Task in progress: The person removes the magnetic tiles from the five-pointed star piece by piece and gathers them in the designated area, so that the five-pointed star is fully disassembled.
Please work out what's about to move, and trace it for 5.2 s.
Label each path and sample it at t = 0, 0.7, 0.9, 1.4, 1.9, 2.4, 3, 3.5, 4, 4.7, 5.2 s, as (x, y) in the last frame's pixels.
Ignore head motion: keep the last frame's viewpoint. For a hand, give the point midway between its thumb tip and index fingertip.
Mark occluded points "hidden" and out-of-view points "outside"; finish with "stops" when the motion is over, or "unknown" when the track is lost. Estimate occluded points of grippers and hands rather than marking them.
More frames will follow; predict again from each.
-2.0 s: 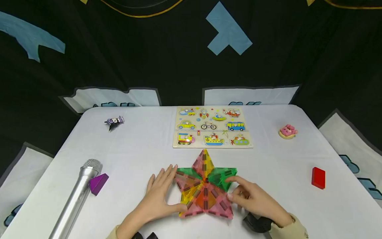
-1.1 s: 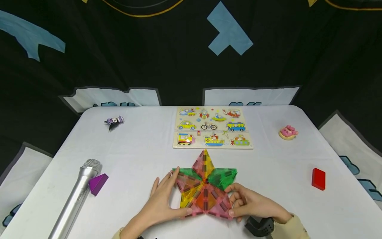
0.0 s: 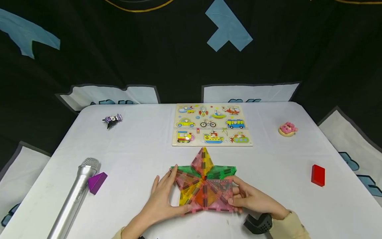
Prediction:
pink triangular magnetic tile: (223, 192) (236, 174) (267, 154) (279, 160) stops
pink triangular magnetic tile: (215, 204) (215, 204) (215, 204) (215, 204) (214, 199) (214, 199) (231, 170) (253, 160) stops
yellow triangular magnetic tile: hidden (213, 191) (213, 191) (213, 191) (213, 191) (213, 191) (213, 191) (213, 191) (212, 193) (212, 195) (227, 180)
right hand: (220, 188) (236, 173) (262, 155) (281, 158) (216, 194) (211, 202) (231, 174) (252, 161) (209, 184) (207, 192) (227, 175)

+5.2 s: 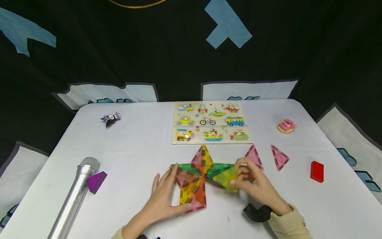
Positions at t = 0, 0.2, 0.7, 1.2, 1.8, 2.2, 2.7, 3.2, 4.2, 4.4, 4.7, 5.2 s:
yellow triangular magnetic tile: (227, 177) (242, 153) (230, 156) stops
pink triangular magnetic tile: (198, 200) (198, 200) (198, 200) (198, 200) (197, 203) (199, 207) (289, 187) stops
long yellow triangular magnetic tile: (187, 193) (187, 193) (187, 193) (187, 193) (187, 193) (187, 193) (187, 193) (187, 193) (188, 199) (190, 200) (190, 200) (249, 183)
right hand: (227, 172) (243, 150) (232, 152) (216, 167) (197, 193) (203, 196) (285, 170) (278, 171) (186, 191) (188, 192) (192, 189) (248, 176)

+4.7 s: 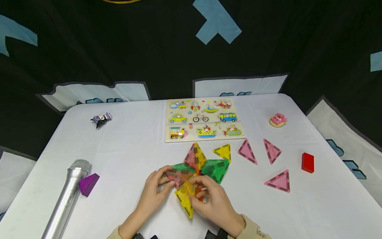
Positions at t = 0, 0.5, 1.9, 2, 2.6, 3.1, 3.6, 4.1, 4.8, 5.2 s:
long yellow triangular magnetic tile: (185, 198) (243, 178) (241, 188) stops
orange triangular magnetic tile: (200, 193) (200, 193) (207, 183) (235, 173) (306, 193) stops
pink triangular magnetic tile: (178, 177) (178, 177) (178, 177) (178, 177) (178, 177) (178, 179) (180, 184) (177, 187) (177, 190) (176, 191)
left hand: (170, 174) (170, 174) (170, 174) (170, 174) (170, 174) (170, 175) (171, 179) (170, 182) (167, 183) (167, 185)
right hand: (187, 186) (242, 171) (207, 183) (234, 175) (305, 195) (232, 175) (195, 171) (190, 178) (187, 183) (187, 183)

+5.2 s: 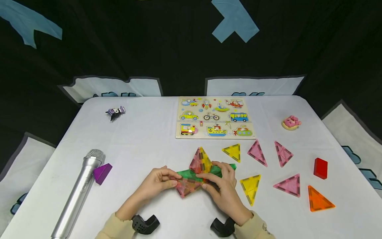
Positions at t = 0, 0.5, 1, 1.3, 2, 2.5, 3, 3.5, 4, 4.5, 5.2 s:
pink triangular magnetic tile: (184, 187) (175, 185) (175, 157) stops
green triangular magnetic tile: (188, 174) (188, 174) (188, 174) (188, 174) (190, 176) (188, 177) (187, 177) (187, 177) (174, 170) (159, 172) (158, 175)
left hand: (176, 180) (168, 174) (165, 152) (171, 166) (175, 177) (172, 178) (172, 176) (171, 176) (157, 169) (147, 165) (185, 181)

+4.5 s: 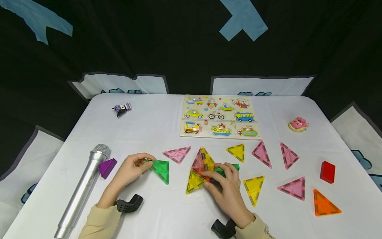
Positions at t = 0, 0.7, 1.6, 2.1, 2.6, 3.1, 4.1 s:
yellow triangular magnetic tile: (194, 182) (193, 180) (180, 164) (149, 148) stops
pink triangular magnetic tile: (198, 162) (198, 162) (198, 162) (198, 162) (198, 162) (197, 165) (183, 171)
left hand: (151, 162) (187, 179) (169, 166) (142, 149) (176, 163) (194, 171) (174, 168)

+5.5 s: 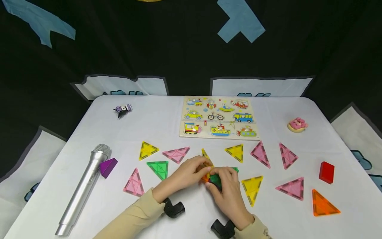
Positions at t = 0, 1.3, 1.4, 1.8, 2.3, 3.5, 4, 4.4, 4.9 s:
orange triangular magnetic tile: (205, 178) (205, 178) (202, 177) (200, 178) (190, 179) (181, 175) stops
purple triangular magnetic tile: hidden hidden hidden hidden (207, 180) (205, 179) (205, 195) (203, 214) (202, 213)
green magnetic tile pair: (216, 179) (217, 179) (216, 180) (212, 184) (216, 181) (216, 182) (224, 178) stops
left hand: (207, 166) (196, 164) (195, 169) (193, 178) (185, 180) (203, 181) (192, 188) (189, 205) (199, 188)
right hand: (204, 178) (203, 178) (203, 179) (199, 185) (203, 178) (205, 181) (211, 176) (211, 175) (211, 179)

